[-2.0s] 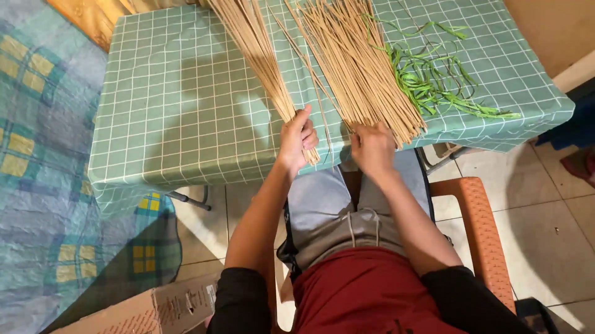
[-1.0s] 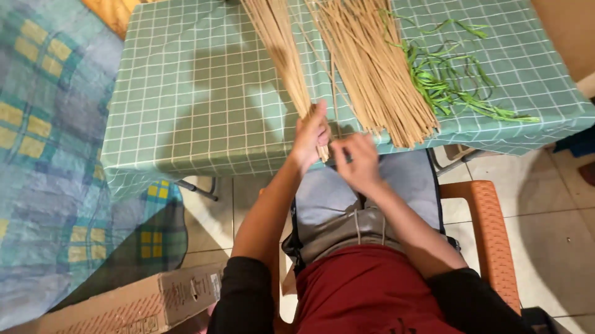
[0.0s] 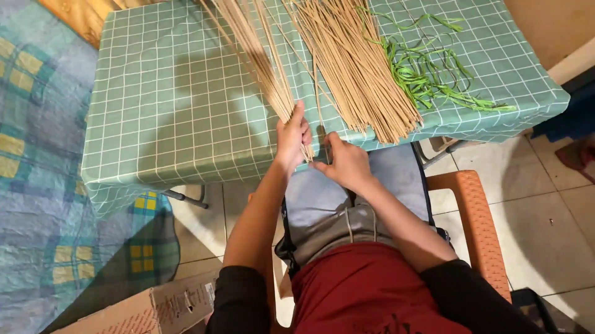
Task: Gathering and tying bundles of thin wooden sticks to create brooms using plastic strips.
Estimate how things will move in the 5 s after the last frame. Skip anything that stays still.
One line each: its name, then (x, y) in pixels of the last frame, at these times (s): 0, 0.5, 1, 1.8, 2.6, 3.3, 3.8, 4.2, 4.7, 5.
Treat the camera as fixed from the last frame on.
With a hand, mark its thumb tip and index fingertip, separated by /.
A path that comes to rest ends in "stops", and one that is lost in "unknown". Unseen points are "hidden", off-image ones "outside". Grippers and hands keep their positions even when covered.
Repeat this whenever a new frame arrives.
bundle of thin wooden sticks: (267, 76) (270, 77) (295, 71) (299, 61) (371, 56) (342, 66) (326, 69) (300, 74) (304, 74) (295, 71)
tangle of green plastic strips: (426, 74) (426, 74) (426, 74) (426, 74) (426, 74) (426, 74) (426, 74) (427, 70) (429, 53) (420, 62)
green plastic strip: hidden hidden hidden hidden hidden hidden hidden hidden (367, 50) (372, 15)
left hand: (301, 102)/(303, 120) (297, 101)/(304, 117) (321, 107)/(320, 128) (356, 99)/(356, 104) (378, 142)/(370, 154) (360, 147)/(361, 140) (353, 127)/(343, 129) (342, 118)/(329, 126) (343, 119)/(328, 129) (342, 119)/(326, 131)
right hand: (313, 166)/(328, 146) (343, 131)/(344, 128) (324, 141)/(321, 141) (369, 118)/(366, 114) (353, 76)/(387, 32) (330, 75)/(346, 47) (329, 105)/(332, 76) (420, 87)/(421, 69) outside outside

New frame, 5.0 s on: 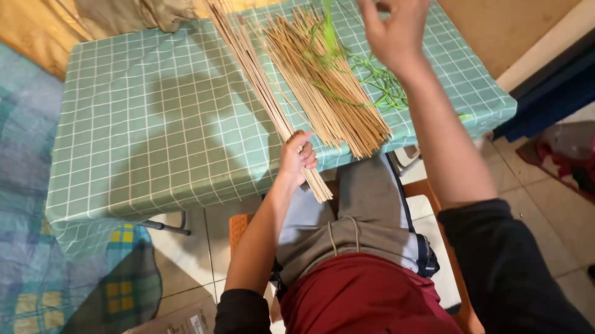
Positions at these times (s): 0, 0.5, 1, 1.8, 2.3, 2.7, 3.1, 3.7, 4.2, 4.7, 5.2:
bundle of thin wooden sticks: (264, 93) (243, 95) (245, 100) (203, 97) (198, 95) (214, 87) (123, 111) (115, 125) (252, 89) (206, 97) (192, 124)
tangle of green plastic strips: (377, 79) (384, 90) (384, 90) (389, 86) (391, 84) (397, 85) (396, 86) (404, 89) (397, 86) stops
green plastic strip: (329, 39) (295, 124) (307, 146) (281, 132) (277, 133) (279, 129) (210, 132) (215, 147) (286, 128) (326, 96) (301, 87)
left hand: (313, 135)/(299, 147) (288, 120)/(294, 116) (283, 118)/(293, 113) (271, 124)/(266, 134) (269, 125)/(266, 130) (279, 122)/(270, 133) (196, 115)/(192, 131) (186, 124)/(203, 146) (284, 107)/(280, 133) (258, 114)/(256, 138) (261, 120)/(268, 141)
right hand: outside (313, 117)/(302, 116) (332, 141)/(325, 138) unknown

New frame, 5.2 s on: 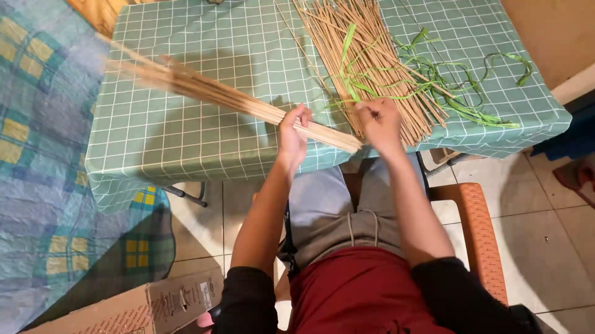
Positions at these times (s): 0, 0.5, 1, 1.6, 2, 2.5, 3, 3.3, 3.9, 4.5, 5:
bundle of thin wooden sticks: (232, 100) (237, 93) (272, 83) (291, 89) (285, 84) (261, 75) (238, 92) (242, 82) (284, 77) (298, 80) (312, 79)
green plastic strip: (350, 74) (415, 69) (389, 53) stops
left hand: (300, 104)/(303, 126) (303, 107)/(303, 128) (312, 105)/(307, 127) (308, 100)/(313, 120) (310, 97)/(313, 116) (306, 99)/(306, 118) (275, 95)/(283, 122) (285, 99)/(299, 117) (306, 104)/(317, 104) (333, 109)/(321, 137) (348, 122)/(330, 142)
right hand: (360, 104)/(357, 109) (475, 3)/(475, 3) (373, 99)/(377, 107) (372, 98)/(372, 99) (331, 137)/(329, 140) (317, 153)/(319, 158) (362, 126)/(339, 140) (318, 149)/(317, 145) (318, 148)/(316, 159) (316, 179)/(310, 167) (315, 178)/(321, 175)

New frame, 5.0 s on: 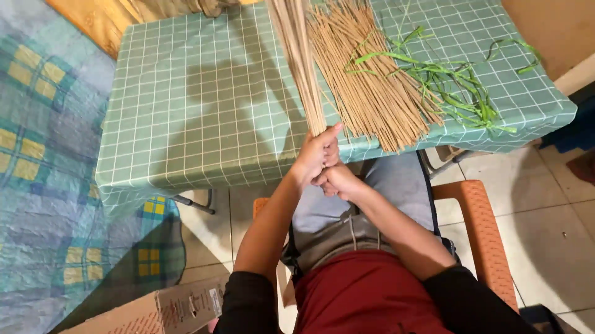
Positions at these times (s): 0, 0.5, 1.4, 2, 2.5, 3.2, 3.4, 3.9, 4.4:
bundle of thin wooden sticks: (306, 85) (316, 85) (277, 83) (311, 92) (304, 87) (335, 98) (334, 96) (328, 95) (298, 86)
left hand: (342, 125)/(325, 145) (345, 137)/(337, 148) (323, 116)/(313, 141) (344, 132)/(325, 149) (346, 131)/(338, 131) (347, 131)/(346, 128) (347, 130)/(344, 129) (351, 123)/(351, 142) (310, 106)/(314, 124)
right hand: (314, 182)/(320, 179) (318, 177)/(318, 173) (318, 182)/(316, 179) (317, 181)/(316, 164) (324, 167)/(321, 160) (328, 178)/(331, 174) (327, 177)/(330, 173) (328, 164)/(331, 146) (362, 134)/(357, 129)

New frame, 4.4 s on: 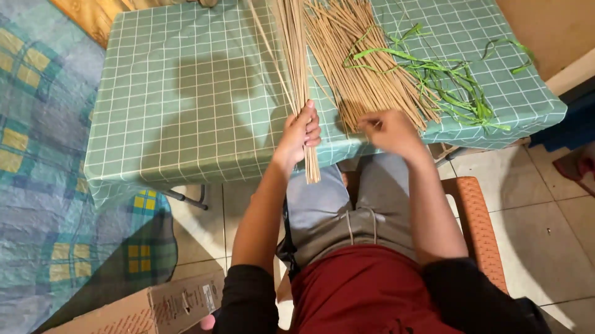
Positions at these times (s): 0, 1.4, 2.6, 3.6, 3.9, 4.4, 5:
bundle of thin wooden sticks: (298, 82) (297, 83) (299, 87) (298, 85) (296, 87) (293, 87) (273, 86)
left hand: (310, 102)/(314, 121) (296, 100)/(317, 118) (326, 109)/(319, 126) (319, 102)/(323, 118) (319, 103)/(326, 117) (317, 103)/(320, 125) (294, 99)/(306, 115)
right hand: (361, 131)/(356, 127) (314, 147)/(313, 142) (355, 131)/(358, 129) (338, 138)/(337, 122) (323, 151)/(322, 132) (322, 154)/(317, 135) (341, 140)/(336, 128)

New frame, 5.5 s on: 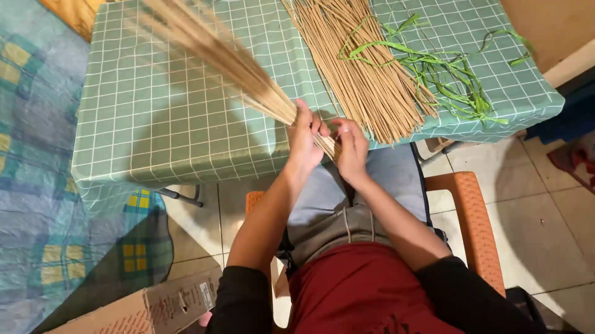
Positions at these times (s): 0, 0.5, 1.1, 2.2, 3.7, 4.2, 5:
bundle of thin wooden sticks: (251, 82) (277, 73) (285, 75) (274, 73) (247, 84) (235, 108) (227, 106)
tangle of green plastic strips: (446, 72) (446, 72) (446, 72) (446, 72) (446, 72) (446, 72) (453, 53)
green plastic strip: (376, 44) (376, 44) (376, 44) (376, 44) (376, 44) (381, 44) (395, 16)
left hand: (295, 99)/(309, 123) (286, 94)/(307, 121) (273, 94)/(304, 120) (311, 99)/(301, 122) (331, 119)/(334, 128) (303, 109)/(316, 115) (295, 103)/(310, 110)
right hand: (346, 127)/(332, 122) (311, 149)/(316, 134) (365, 130)/(372, 121) (313, 162)/(308, 153) (338, 152)/(346, 106) (376, 67)/(372, 49) (414, 21)/(406, 12)

